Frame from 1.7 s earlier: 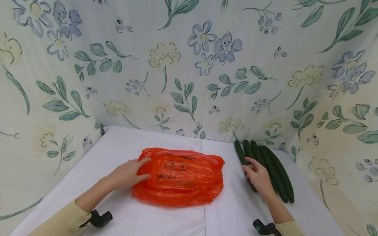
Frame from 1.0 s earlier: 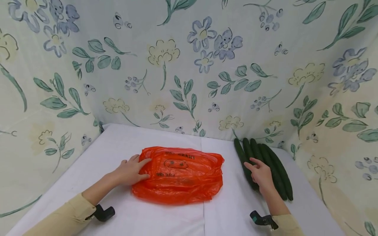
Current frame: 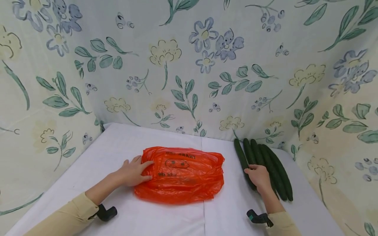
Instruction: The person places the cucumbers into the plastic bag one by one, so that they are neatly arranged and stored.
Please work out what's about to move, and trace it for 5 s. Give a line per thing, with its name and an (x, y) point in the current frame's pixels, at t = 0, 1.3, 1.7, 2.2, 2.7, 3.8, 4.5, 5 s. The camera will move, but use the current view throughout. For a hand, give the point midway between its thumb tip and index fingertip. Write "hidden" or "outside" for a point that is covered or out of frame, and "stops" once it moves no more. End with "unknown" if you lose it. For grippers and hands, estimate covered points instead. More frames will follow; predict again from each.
long dark green cucumber: (244, 163) (244, 164) (245, 163) (245, 163) (244, 164) (245, 164) (241, 157) (228, 154)
right hand: (252, 169) (255, 168) (251, 169) (251, 170) (251, 171) (253, 169) (247, 162) (237, 160)

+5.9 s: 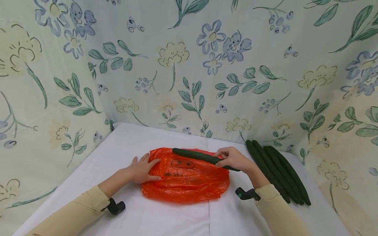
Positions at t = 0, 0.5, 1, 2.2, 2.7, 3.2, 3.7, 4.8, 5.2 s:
long dark green cucumber: (206, 158) (195, 158) (192, 158) stops
right hand: (217, 163) (204, 161) (203, 161) (216, 163) (218, 161) (218, 163) (218, 163) (242, 159) (256, 161)

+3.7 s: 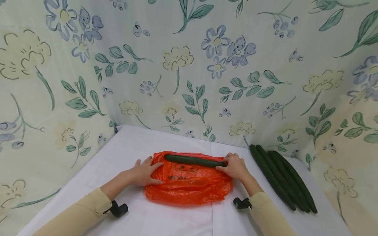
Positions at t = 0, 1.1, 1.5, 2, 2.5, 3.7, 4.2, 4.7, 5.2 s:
long dark green cucumber: (270, 177) (270, 177) (270, 177) (270, 177) (270, 177) (267, 176) (260, 177) stops
right hand: (221, 167) (246, 163) (260, 166) (277, 170) (286, 177) (280, 184) (271, 184) stops

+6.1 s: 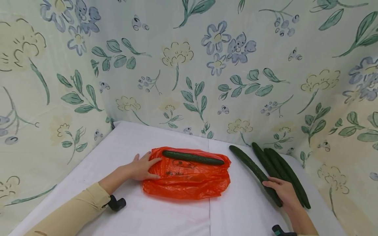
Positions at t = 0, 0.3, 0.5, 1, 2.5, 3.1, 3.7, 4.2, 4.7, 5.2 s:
long dark green cucumber: (260, 174) (259, 171) (258, 169) (249, 164) (202, 158) (196, 158) (193, 161) stops
right hand: (270, 179) (269, 176) (269, 175) (261, 171) (218, 162) (212, 161) (209, 165) (217, 167) (226, 171) (226, 171)

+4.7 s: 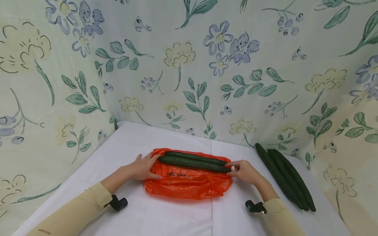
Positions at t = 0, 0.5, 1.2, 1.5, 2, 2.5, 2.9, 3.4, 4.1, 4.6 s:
right hand: (229, 172) (229, 172) (228, 174) (230, 177) (232, 176) (231, 176) (232, 174) (248, 170) (276, 170) (288, 175)

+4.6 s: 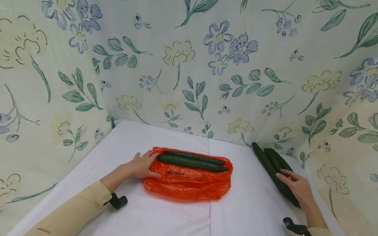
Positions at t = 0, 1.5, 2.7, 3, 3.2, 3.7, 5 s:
long dark green cucumber: (274, 176) (267, 174) (267, 176) (268, 175) (269, 175) (271, 174) (246, 162)
right hand: (284, 174) (279, 180) (278, 182) (278, 181) (279, 181) (281, 179) (256, 168)

